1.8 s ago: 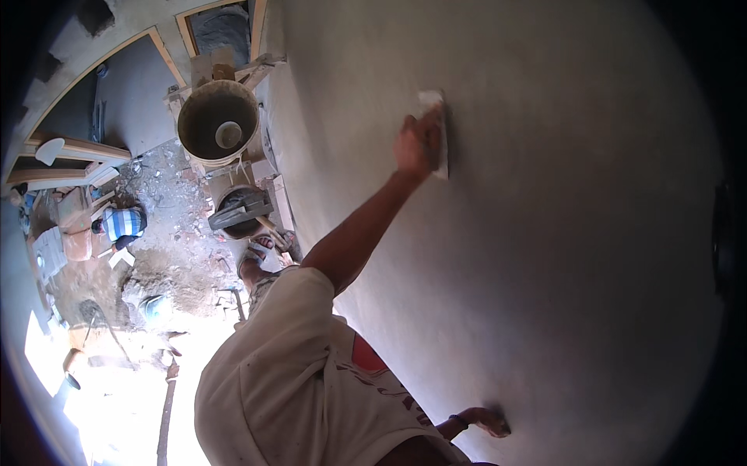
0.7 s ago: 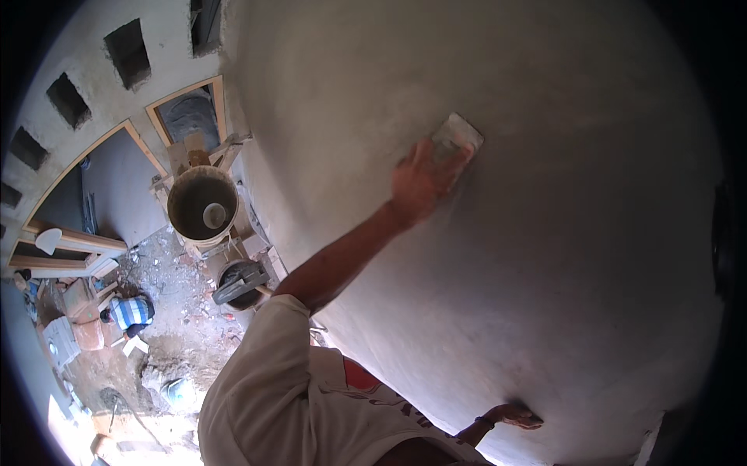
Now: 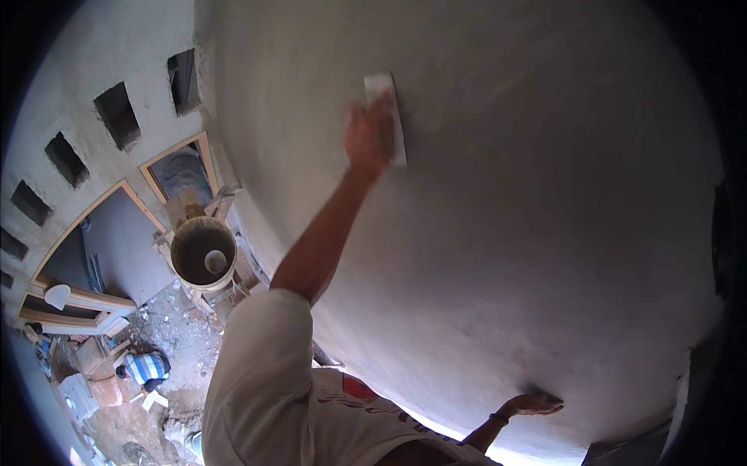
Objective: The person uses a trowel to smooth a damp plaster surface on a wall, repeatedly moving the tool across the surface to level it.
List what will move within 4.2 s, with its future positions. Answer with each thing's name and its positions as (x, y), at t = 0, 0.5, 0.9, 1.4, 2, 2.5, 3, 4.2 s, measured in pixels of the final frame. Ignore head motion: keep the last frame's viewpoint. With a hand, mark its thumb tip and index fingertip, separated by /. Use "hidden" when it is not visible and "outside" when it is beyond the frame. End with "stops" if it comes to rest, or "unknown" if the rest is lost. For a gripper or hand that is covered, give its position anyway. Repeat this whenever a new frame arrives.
rectangular plastering trowel: (385, 120) (449, 143) (469, 116) (566, 117) (615, 13) (622, 1) outside (547, 87)
left hand: (398, 126)/(400, 100) (456, 125)/(459, 98) (480, 107)/(493, 80) (562, 101)/(585, 89) unknown

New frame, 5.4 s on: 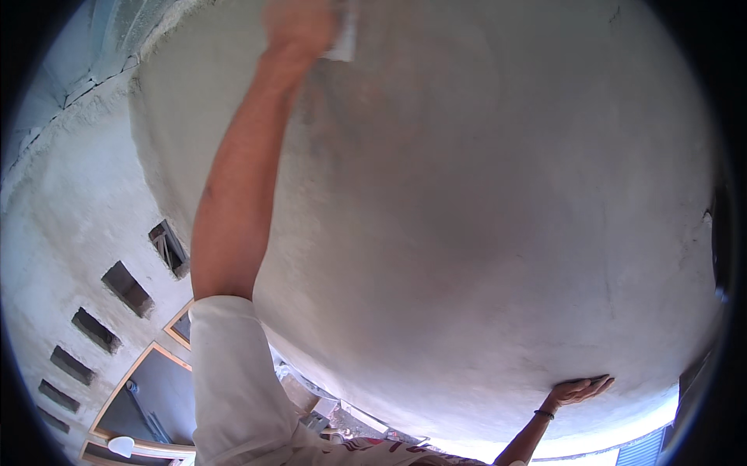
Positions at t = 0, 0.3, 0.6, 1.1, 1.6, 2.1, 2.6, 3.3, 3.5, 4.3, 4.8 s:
rectangular plastering trowel: (341, 21) (344, 154) (310, 94) (295, 188) (303, 227) (339, 238) (342, 202) (280, 154) (352, 165) (342, 132) (341, 79)
left hand: outside (335, 136)/(343, 116) (315, 96)/(319, 66) (300, 192)/(295, 166) (316, 232)/(305, 198) (333, 232)/(331, 208) (338, 207)/(337, 174) (278, 145)/(277, 118) (332, 155)/(343, 123) (331, 122)/(342, 84) (332, 68)/(344, 37)

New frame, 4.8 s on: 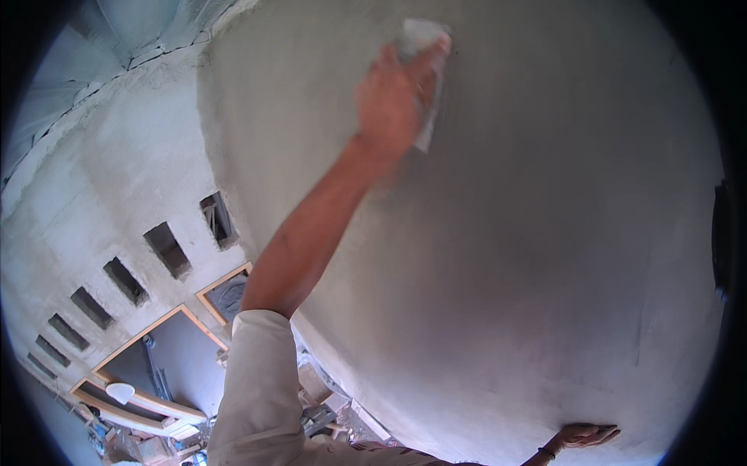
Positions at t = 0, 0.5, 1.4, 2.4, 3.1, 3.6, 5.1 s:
rectangular plastering trowel: (423, 84) (407, 56) (393, 240) (398, 285) (365, 233) (402, 278) (459, 416)
left hand: (415, 72)/(428, 43) (408, 60)/(422, 23) (391, 236)/(391, 210) (400, 283)/(397, 259) (363, 236)/(355, 221) (400, 281)/(395, 262) (436, 397)/(462, 376)
right hand: (598, 430)/(618, 426) (599, 430)/(618, 426) (601, 431)/(621, 427) (600, 429)/(623, 424) (591, 427)/(617, 419) (593, 427)/(619, 420) (488, 413)/(458, 398)

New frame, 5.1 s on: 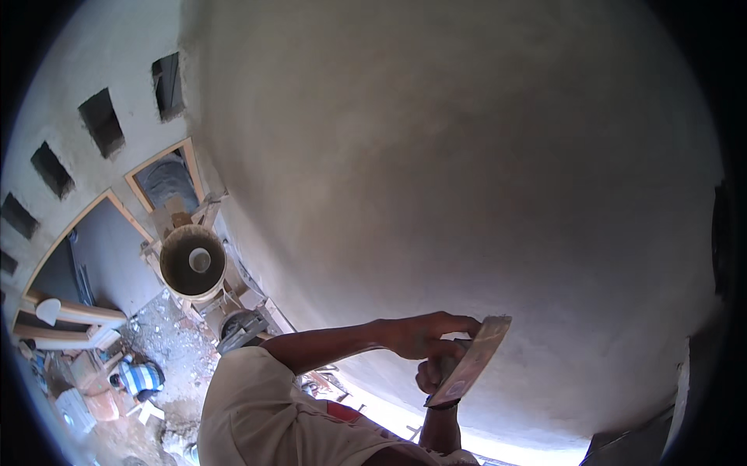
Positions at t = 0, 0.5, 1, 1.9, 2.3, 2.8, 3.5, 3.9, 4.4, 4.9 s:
rectangular plastering trowel: (469, 361) (617, 357) (584, 373) (546, 340) (487, 375) (520, 372) (526, 417) (537, 424) (544, 421) (554, 424)
left hand: (465, 344)/(485, 323) (568, 125)/(570, 62) (548, 112)/(553, 52) (537, 102)/(545, 45) (533, 91)/(531, 32) (526, 85)/(530, 31) (557, 125)/(562, 58) (568, 141)/(569, 66) (557, 121)/(561, 56) (538, 104)/(543, 47)
right hand: (483, 358)/(460, 341) (612, 358)/(628, 368) (581, 370)/(593, 372) (530, 343)/(547, 343) (488, 370)/(497, 374) (522, 384)/(531, 386) (531, 418)/(536, 419) (543, 426)/(546, 426) (548, 420)/(552, 421) (559, 428)/(564, 430)

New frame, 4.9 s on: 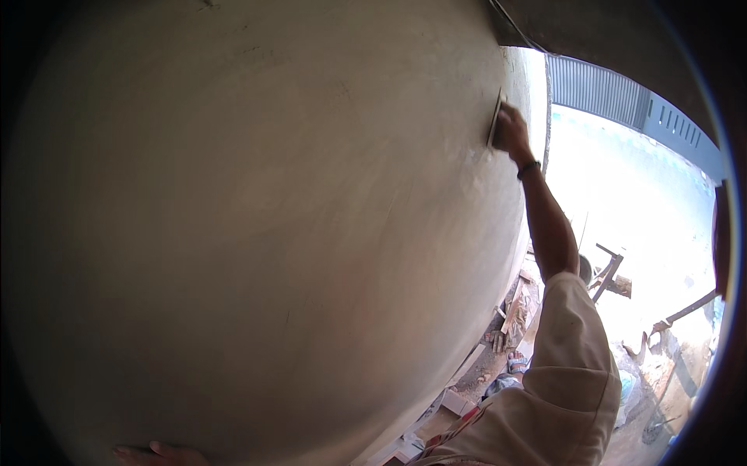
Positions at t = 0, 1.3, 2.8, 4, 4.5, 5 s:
rectangular plastering trowel: (497, 120) (389, 31) (431, 22) (345, 184) (418, 148) (426, 186)
right hand: (501, 110)/(502, 99) (406, 28)/(395, 5) (422, 16)/outside (370, 185)/(355, 166) (422, 169)/(418, 146) (416, 199)/(408, 179)

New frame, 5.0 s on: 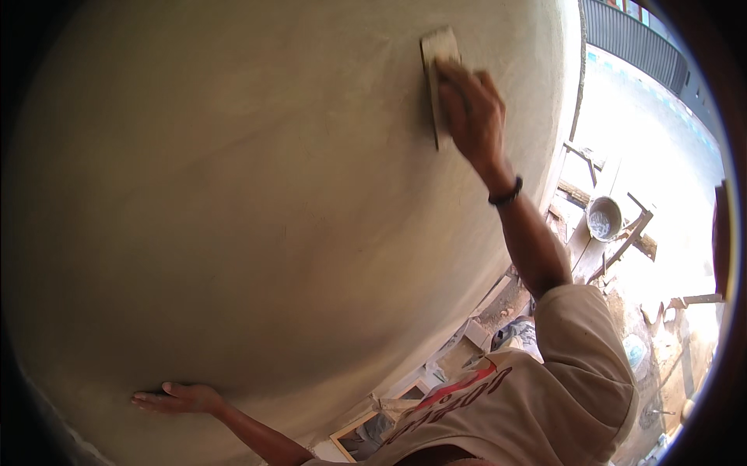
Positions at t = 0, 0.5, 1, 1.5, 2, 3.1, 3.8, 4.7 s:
rectangular plastering trowel: (444, 87) (449, 126) (459, 157) (454, 117) (496, 49) (505, 93) (538, 65) (526, 42)
left hand: (161, 387)/(135, 393) (161, 386)/(134, 391) (160, 388)/(134, 395) (160, 391)/(134, 397) (161, 389)/(135, 397) (166, 396)/(132, 404) (166, 392)/(130, 392) (157, 403)/(131, 398)
right hand: (434, 102)/(423, 80) (446, 126)/(439, 106) (462, 152)/(462, 135) (463, 120)/(462, 102) (501, 50)/(496, 36) (512, 81)/(510, 69) (539, 62)/(538, 53) (532, 30)/(528, 22)

